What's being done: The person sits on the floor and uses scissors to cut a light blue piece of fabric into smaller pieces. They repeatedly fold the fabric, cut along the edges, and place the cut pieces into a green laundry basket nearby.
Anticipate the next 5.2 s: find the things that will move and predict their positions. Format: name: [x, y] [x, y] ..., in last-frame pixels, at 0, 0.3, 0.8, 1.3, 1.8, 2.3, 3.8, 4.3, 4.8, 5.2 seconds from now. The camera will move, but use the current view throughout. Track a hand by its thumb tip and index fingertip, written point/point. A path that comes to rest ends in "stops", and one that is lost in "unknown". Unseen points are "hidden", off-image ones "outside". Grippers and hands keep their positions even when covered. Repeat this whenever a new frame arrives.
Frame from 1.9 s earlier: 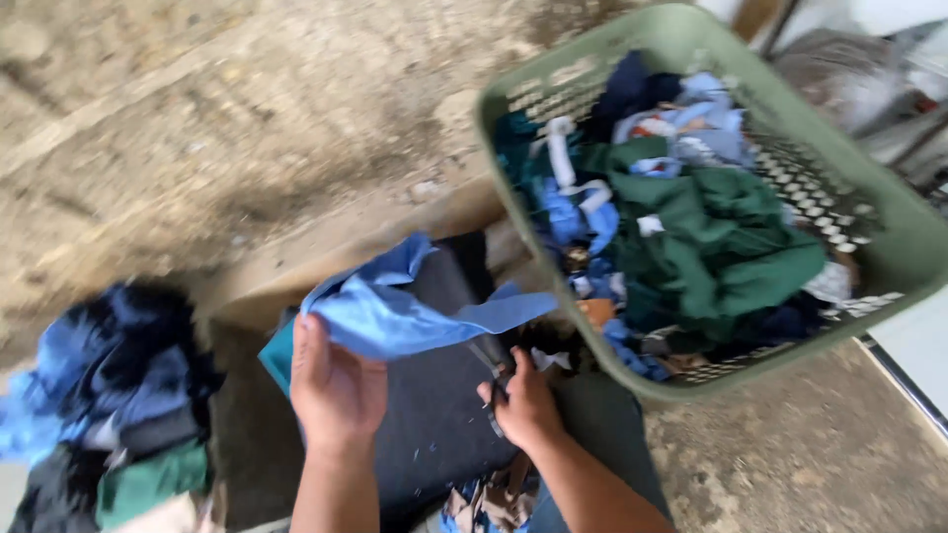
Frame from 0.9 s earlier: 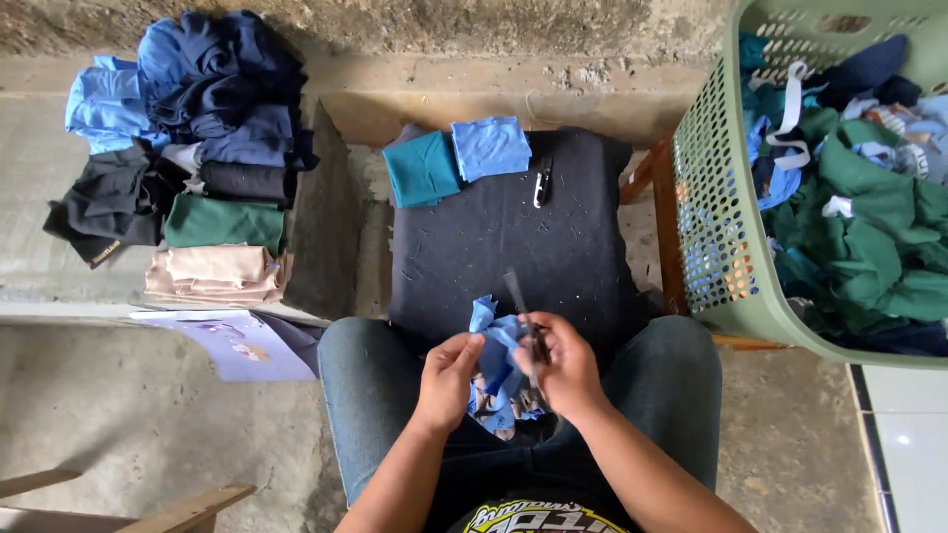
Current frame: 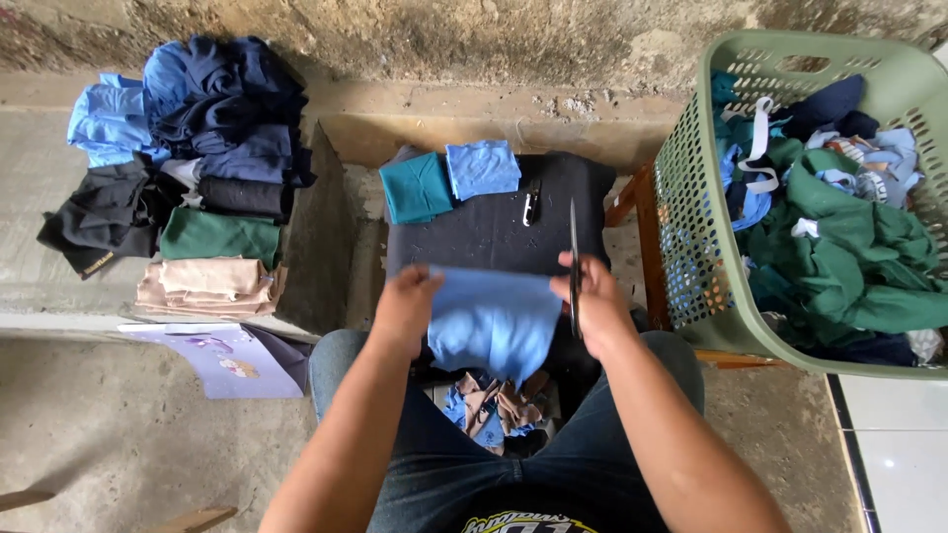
light blue fabric piece: [493, 318] [506, 203] [504, 279] [507, 281] [506, 282] stops
black-handled scissors: [575, 269] [634, 196] [559, 314] [543, 319] [548, 319] [548, 336] [544, 336] [548, 345] stops
left hand: [439, 276]/[439, 280] [435, 194]/[448, 198] [472, 335]/[455, 333] [467, 340]/[451, 332] [464, 348]/[457, 340] [457, 353]/[454, 348] [462, 355]/[460, 344] [457, 365]/[452, 359] [465, 368]/[458, 363] [462, 367]/[457, 365]
right hand: [550, 283]/[563, 257] [586, 207]/[617, 171] [538, 327]/[553, 313] [534, 344]/[542, 325] [534, 340]/[548, 325] [543, 358]/[553, 335] [541, 361]/[552, 340] stops

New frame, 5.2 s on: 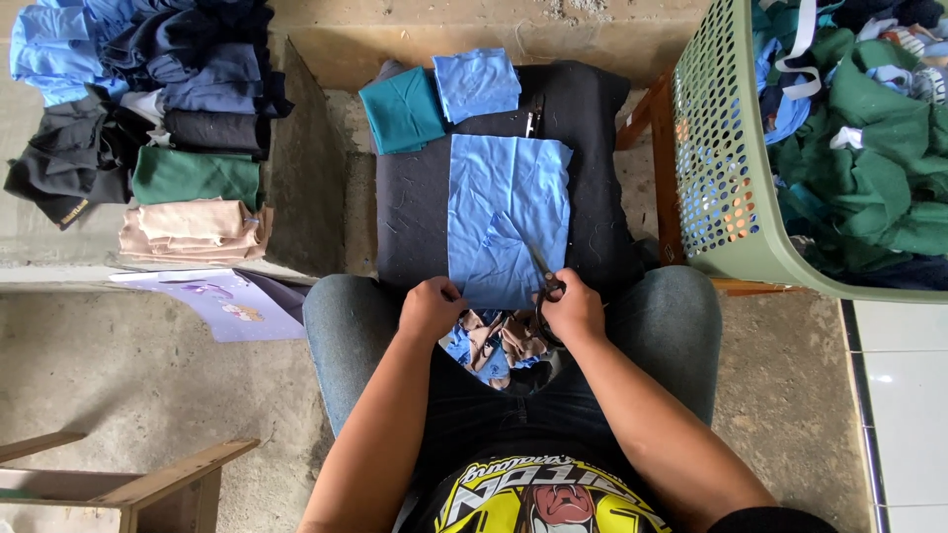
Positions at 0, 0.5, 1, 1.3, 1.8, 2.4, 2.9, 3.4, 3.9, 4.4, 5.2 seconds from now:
light blue fabric piece: [508, 219] [507, 220] [508, 218] [509, 217] [508, 221] [506, 220] [505, 215] [504, 224] [506, 227] [501, 218] [528, 156]
black-handled scissors: [545, 278] [541, 283] [543, 293] [551, 279] [566, 279] [515, 233] [488, 248] [550, 203] [536, 136] [560, 158] [600, 168]
left hand: [462, 303]/[457, 302] [463, 305]/[457, 305] [463, 322]/[460, 317] [465, 312]/[462, 312] [479, 315]/[465, 310] [489, 298]/[469, 299] [487, 303]/[469, 307] [484, 302]/[467, 308] [485, 299]/[468, 302] [439, 247]/[435, 251] [469, 225]/[468, 205]
right hand: [542, 299]/[554, 279] [543, 301]/[545, 283] [549, 314]/[551, 291] [535, 299]/[550, 282] [542, 268]/[555, 264] [501, 268]/[521, 237] [481, 271]/[489, 244] [536, 216]/[550, 203] [532, 164]/[541, 138] [553, 181]/[550, 162] [575, 172]/[597, 175]

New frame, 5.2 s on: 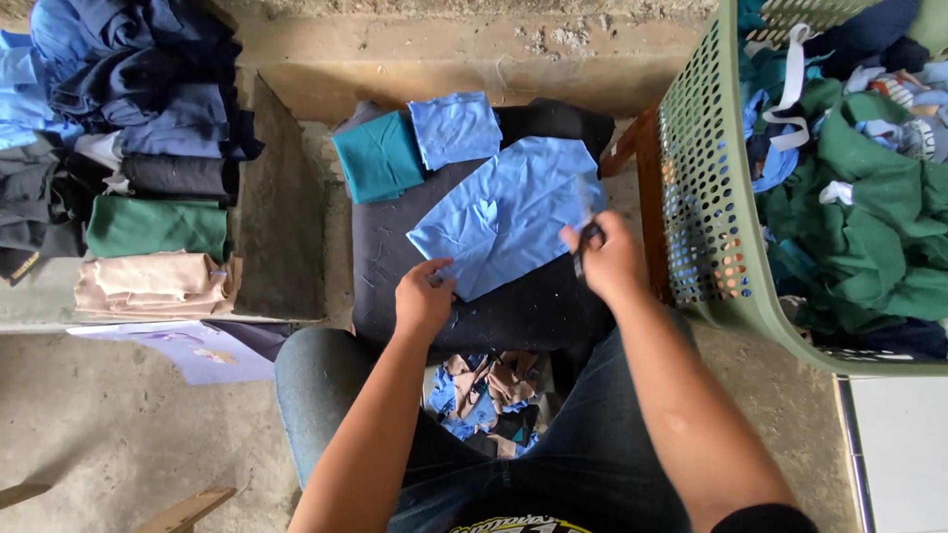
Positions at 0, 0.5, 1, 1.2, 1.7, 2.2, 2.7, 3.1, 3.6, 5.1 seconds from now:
light blue fabric piece: [511, 212] [506, 229] [507, 221] [495, 219] [488, 222] [504, 231] stops
black-handled scissors: [587, 225] [509, 317] [492, 258] [500, 220] [511, 212] [517, 332] [489, 351] [477, 348] [464, 342] [466, 347]
left hand: [450, 284]/[449, 262] [440, 305]/[425, 271] [461, 315]/[444, 262] [460, 316]/[443, 261] [462, 318]/[443, 258] [460, 342]/[437, 259] [433, 307]/[452, 279] [437, 306]/[455, 283] [448, 308]/[452, 287] [460, 316]/[468, 286]
right hand: [560, 231]/[584, 231] [485, 345]/[519, 304] [477, 268]/[504, 243] [493, 230]/[507, 212] [495, 228]/[518, 217] [490, 355]/[534, 300] [491, 388]/[511, 325] [477, 378]/[495, 332] [461, 367]/[480, 328] [463, 365]/[477, 326]

